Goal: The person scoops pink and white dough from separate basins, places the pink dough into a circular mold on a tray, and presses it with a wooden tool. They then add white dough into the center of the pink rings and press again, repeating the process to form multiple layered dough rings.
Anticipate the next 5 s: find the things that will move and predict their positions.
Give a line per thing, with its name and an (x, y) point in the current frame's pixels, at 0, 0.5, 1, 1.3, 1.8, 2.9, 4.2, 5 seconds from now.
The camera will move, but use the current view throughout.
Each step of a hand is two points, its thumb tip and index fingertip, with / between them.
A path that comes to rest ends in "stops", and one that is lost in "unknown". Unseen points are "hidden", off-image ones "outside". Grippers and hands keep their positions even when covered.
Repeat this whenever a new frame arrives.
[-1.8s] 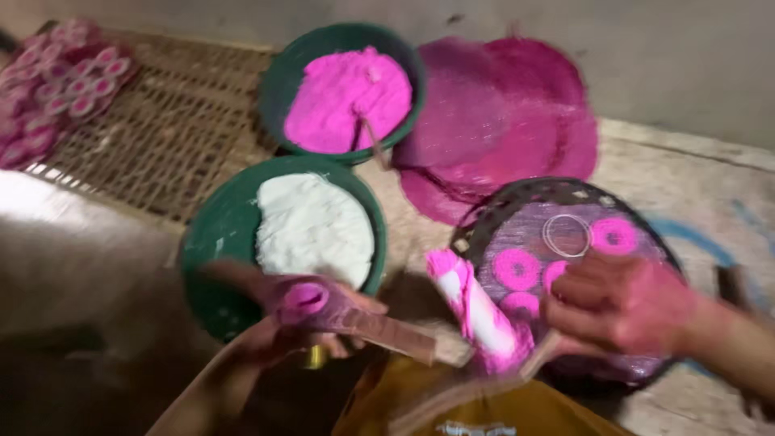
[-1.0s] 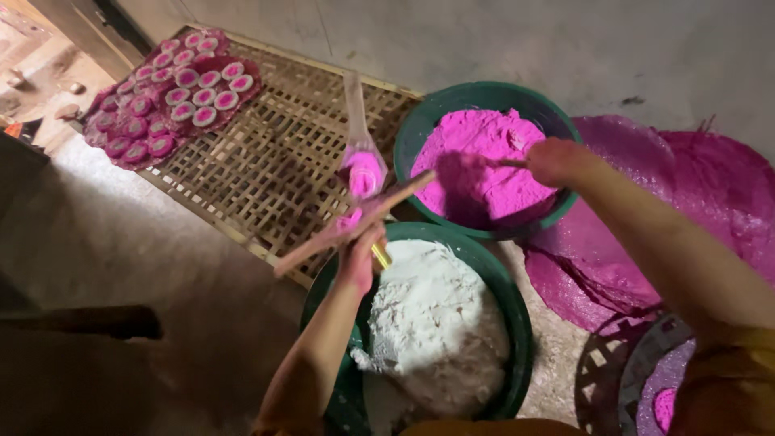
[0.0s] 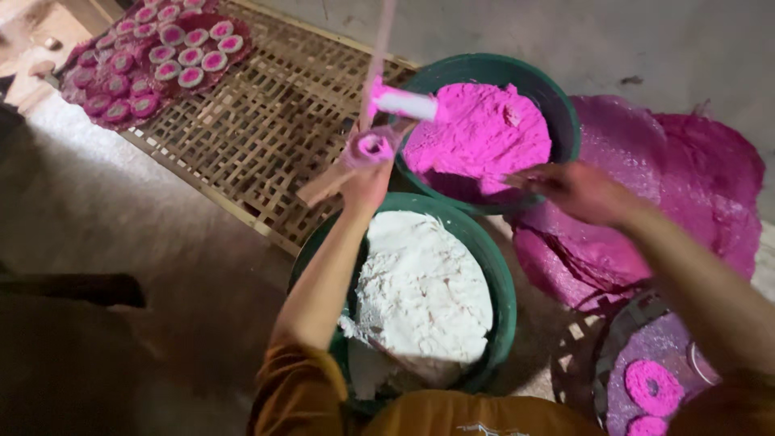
pink-stained wooden dough press with brass nozzle: (375, 136) (542, 255) (671, 416) outside (647, 362) outside outside outside
wooden spatula with pink-coated tip: (527, 182) (706, 264) outside outside outside (470, 176) stops
round black woven tray with purple liner: (672, 369) (672, 369) (672, 369) (672, 369) (672, 369) (672, 369) (681, 396) (745, 413)
left hand: (389, 153)/(376, 132) (516, 245)/(529, 225) (658, 424)/(675, 366) outside/(711, 422) (652, 358)/(665, 330) outside (604, 301)/(608, 285) (687, 295)/outside
right hand: (531, 190)/(510, 178) (649, 303)/(629, 275) outside outside outside outside outside outside

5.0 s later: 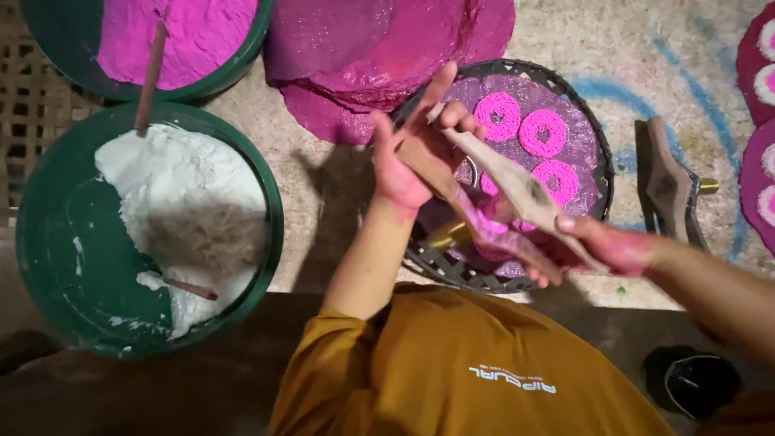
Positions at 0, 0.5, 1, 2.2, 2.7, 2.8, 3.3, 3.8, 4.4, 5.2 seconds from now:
pink-stained wooden dough press with brass nozzle: (499, 206) (472, 159) (484, 147) (651, 192) (665, 212) (663, 213) (650, 220) (575, 185) (572, 188) (466, 141)
thin white ring mold: (458, 171) (458, 171) (458, 171) (447, 175) (455, 191) (454, 216) (445, 227) (413, 192) stops
round black woven tray with purple liner: (499, 176) (499, 176) (499, 176) (499, 176) (499, 176) (499, 176) (499, 176) (475, 173) (480, 177) (472, 176)
left hand: (369, 111)/(443, 79) (354, 97)/(378, 104) (380, 83)/(397, 89) (463, 199)/(434, 140) (467, 221)/(433, 164) (464, 242)/(435, 181) (456, 252)/(422, 196) (366, 172)/(356, 141) (382, 199)/(371, 164) (359, 147)/(375, 146)
right hand: (559, 214)/(513, 241) (506, 179)/(516, 215) (506, 167)/(522, 188) (680, 245)/(615, 219) (690, 273)/(623, 234) (686, 278)/(622, 230) (677, 279)/(612, 235) (613, 229)/(550, 216) (603, 235)/(552, 214) (503, 163)/(514, 194)

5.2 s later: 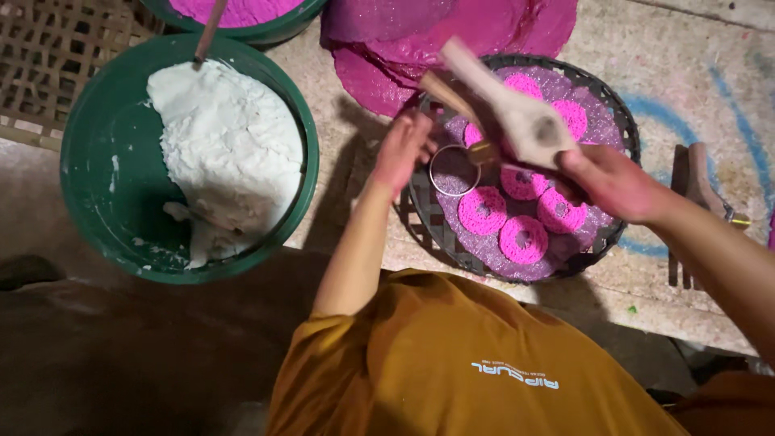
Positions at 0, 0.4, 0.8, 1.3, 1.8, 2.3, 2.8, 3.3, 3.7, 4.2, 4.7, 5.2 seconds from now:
pink-stained wooden dough press with brass nozzle: (530, 126) (617, 115) (592, 132) (475, 140) (485, 139) (475, 147) (643, 127) (712, 167) (667, 86) (643, 107) stops
white-smeared wooden dough press with brass nozzle: (705, 200) (705, 200) (705, 200) (705, 200) (705, 200) (705, 200) (705, 200) (705, 200) (705, 200) outside (738, 300) outside
thin white ring mold: (454, 171) (455, 172) (454, 168) (454, 168) (454, 168) (454, 168) (457, 169) (452, 157) (363, 221) (375, 224) (367, 213) (367, 213)
left hand: (420, 114)/(433, 117) (438, 158)/(430, 151) (445, 134)/(441, 128) (353, 81)/(387, 99) (376, 83)/(400, 102) (372, 90)/(397, 112) (455, 195)/(459, 130) (449, 194)/(438, 128) (377, 242)/(354, 190) (395, 225)/(376, 185) (556, 268)/(587, 214) (489, 402)/(500, 371)
right hand: (568, 152)/(565, 190) (679, 148)/(599, 159) (632, 158)/(585, 180) (507, 149)/(521, 182) (506, 151)/(522, 152) (499, 158)/(514, 181) (685, 165)/(645, 200) (743, 220)/(675, 214) (665, 126)/(693, 133) (673, 208)/(749, 195) (652, 306)/(663, 296) outside/(571, 402)

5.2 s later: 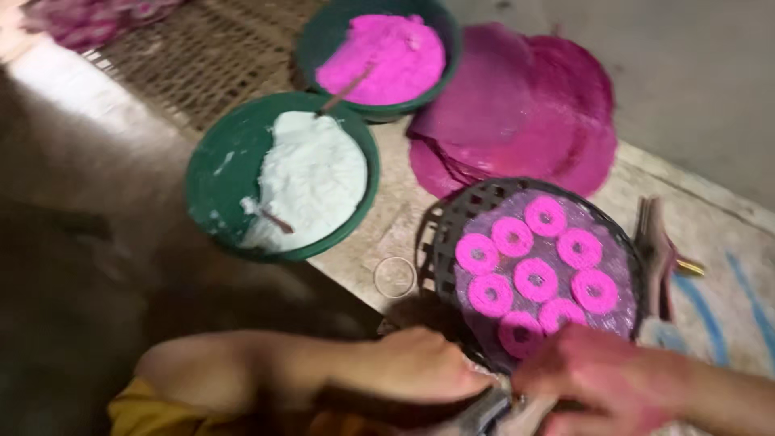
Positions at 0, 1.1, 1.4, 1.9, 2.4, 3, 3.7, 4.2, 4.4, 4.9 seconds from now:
white-smeared wooden dough press with brass nozzle: (496, 412) (169, 145) (178, 147) (177, 153) (220, 142) (241, 136) (234, 138) (255, 144) (218, 130) (239, 118)
wooden spatula with white-coated tip: (270, 218) (297, 183) (313, 169) (318, 197) (337, 165) (323, 148) (315, 128) (318, 165) (310, 132) (315, 138)
left hand: (480, 388)/(495, 374) (214, 153)/(197, 142) (223, 151)/(205, 138) (223, 157)/(194, 140) (267, 167)/(251, 132) (284, 166)/(275, 141) (269, 159)/(239, 119) (272, 144)/(260, 120) (251, 132)/(221, 106) (269, 133)/(222, 94)
right hand: outside/(554, 391) (298, 185)/(301, 184) (302, 161)/(304, 166) (306, 193)/(308, 196) (332, 156)/(334, 161) (352, 145)/(336, 136) (332, 129)/(334, 129) (304, 168)/(299, 155) (330, 144)/(313, 121) (319, 160)/(309, 139)

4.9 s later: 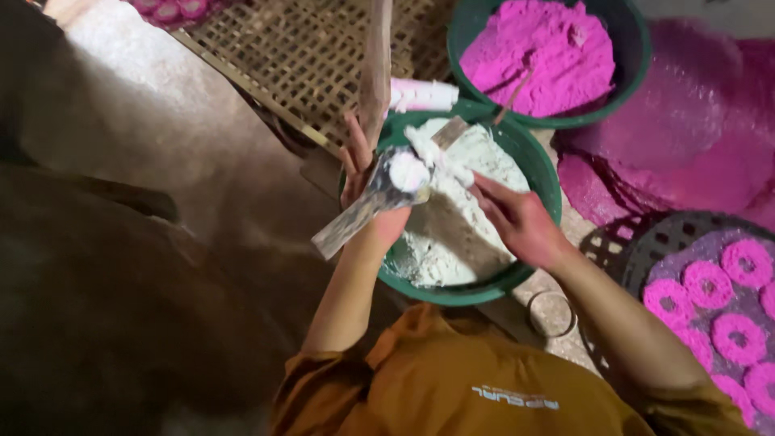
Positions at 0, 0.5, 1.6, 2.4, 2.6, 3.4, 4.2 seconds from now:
white-smeared wooden dough press with brass nozzle: (397, 160) (330, 118) outside (750, 330) (755, 330) (719, 273) outside
wooden spatula with white-coated tip: (463, 177) (413, 233) (400, 228) stops
left hand: (416, 172)/(372, 123) (357, 163)/(355, 153) outside (679, 220)/(697, 235) (682, 217)/(699, 231) (648, 172)/(667, 187) (729, 164)/(740, 182)
right hand: (476, 212)/(465, 183) (450, 249)/(436, 209) outside outside/(738, 380) (774, 369)/(743, 386) (743, 306)/(723, 338) outside/(774, 323)

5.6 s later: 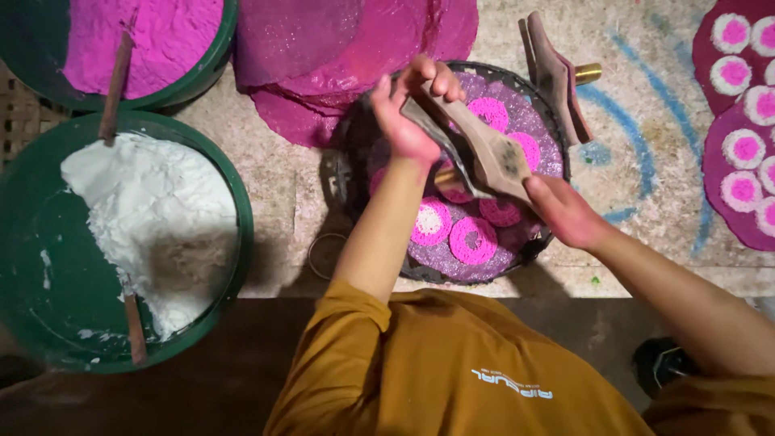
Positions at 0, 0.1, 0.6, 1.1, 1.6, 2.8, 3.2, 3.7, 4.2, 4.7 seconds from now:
white-smeared wooden dough press with brass nozzle: (499, 160) (507, 185) (510, 205) (541, 182) (543, 170) (541, 109) (512, 103) (516, 100) (558, 98) (442, 401)
left hand: (392, 78)/(428, 84) (406, 101)/(436, 100) (427, 127)/(443, 148) (455, 98)/(470, 118) (468, 90)/(476, 109) (469, 11)/(480, 34) (441, 16)/(449, 38) (445, 65)/(477, 93) (478, 148)/(488, 101) (463, 391)/(478, 363)
right hand: (532, 177)/(524, 202) (545, 198)/(529, 231) (548, 222)/(545, 245) (574, 205)/(567, 240) (571, 190)/(574, 215) (570, 131)/(565, 155) (540, 116)/(543, 129) (543, 125)/(545, 150) (569, 145)/(569, 144) outside/(515, 416)

